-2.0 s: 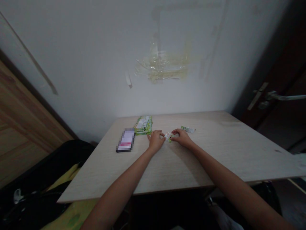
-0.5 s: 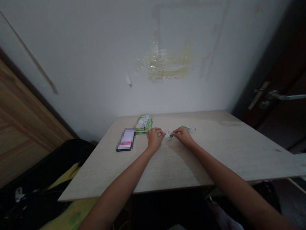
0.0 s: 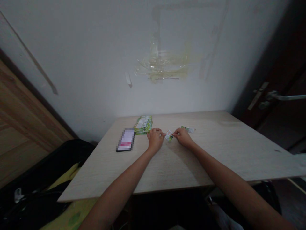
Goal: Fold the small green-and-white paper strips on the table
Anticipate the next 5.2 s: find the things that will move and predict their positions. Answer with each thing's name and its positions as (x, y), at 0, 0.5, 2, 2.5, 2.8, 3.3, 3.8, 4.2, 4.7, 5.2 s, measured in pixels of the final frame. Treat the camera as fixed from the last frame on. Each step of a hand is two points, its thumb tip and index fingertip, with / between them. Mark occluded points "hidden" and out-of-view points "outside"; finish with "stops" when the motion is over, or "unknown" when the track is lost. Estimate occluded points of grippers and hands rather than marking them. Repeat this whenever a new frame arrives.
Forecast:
small folded green-and-white paper: (169, 136) (172, 130) (168, 137) stops

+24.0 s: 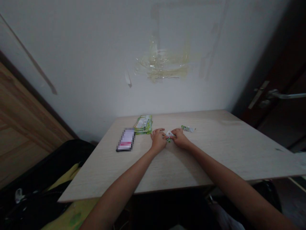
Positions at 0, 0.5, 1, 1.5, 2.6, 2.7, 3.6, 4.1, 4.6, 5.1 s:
left hand: (167, 137)/(167, 138) (169, 136)/(168, 138) (167, 136)/(167, 136) (165, 137)/(166, 137) (165, 134)/(165, 134) (165, 134)/(165, 134) (165, 133)/(165, 130) (166, 135)/(165, 134) stops

